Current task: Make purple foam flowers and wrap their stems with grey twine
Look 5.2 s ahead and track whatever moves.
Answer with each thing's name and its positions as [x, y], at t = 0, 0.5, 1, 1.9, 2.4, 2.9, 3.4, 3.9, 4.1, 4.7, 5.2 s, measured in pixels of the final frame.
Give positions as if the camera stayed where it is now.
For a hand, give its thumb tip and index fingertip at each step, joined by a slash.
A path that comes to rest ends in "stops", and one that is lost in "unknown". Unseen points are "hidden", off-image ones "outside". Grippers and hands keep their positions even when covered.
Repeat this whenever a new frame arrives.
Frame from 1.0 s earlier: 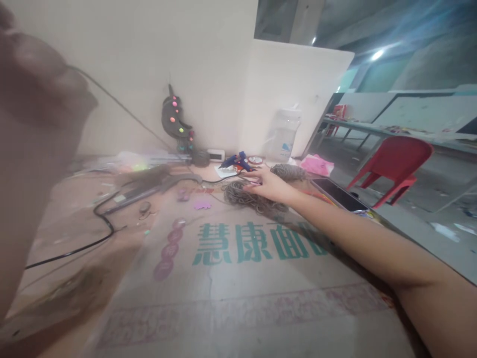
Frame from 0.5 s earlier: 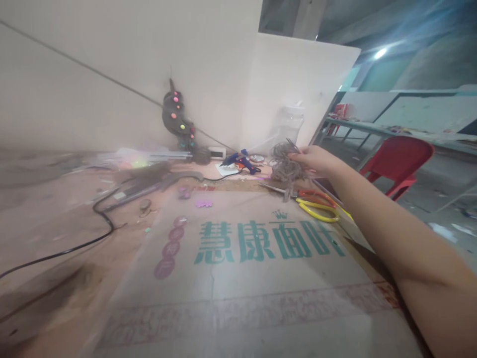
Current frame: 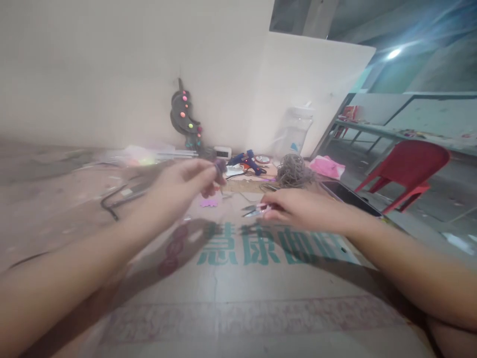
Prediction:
purple foam flower with stem: [221, 167] [238, 201] [236, 203] [239, 209] [235, 203] [235, 201] [238, 205] [241, 207] [240, 207] [242, 213] [242, 211]
small metal thread snips: [258, 210] [252, 217] [246, 227] [246, 227] [246, 227] [246, 227] [246, 227] [246, 227] [246, 227] [246, 227] hidden
left hand: [220, 175]/[223, 183] [235, 202]/[236, 208] [233, 205]/[234, 210] [235, 211]/[235, 216] [232, 205]/[230, 210] [232, 204]/[230, 209] [234, 206]/[234, 211] [237, 210]/[239, 217] [237, 209]/[234, 218] [244, 217]/[243, 219] [242, 216]/[245, 219]
right hand: [267, 213]/[265, 209] [234, 221]/[232, 209] [245, 207]/[244, 207] [247, 206]/[249, 195] [257, 185]/[249, 201] [259, 190]/[263, 186] [247, 208]/[248, 208] [245, 215]/[243, 216] [246, 217]/[244, 216] [247, 212]/[245, 214] [244, 209]/[248, 211]

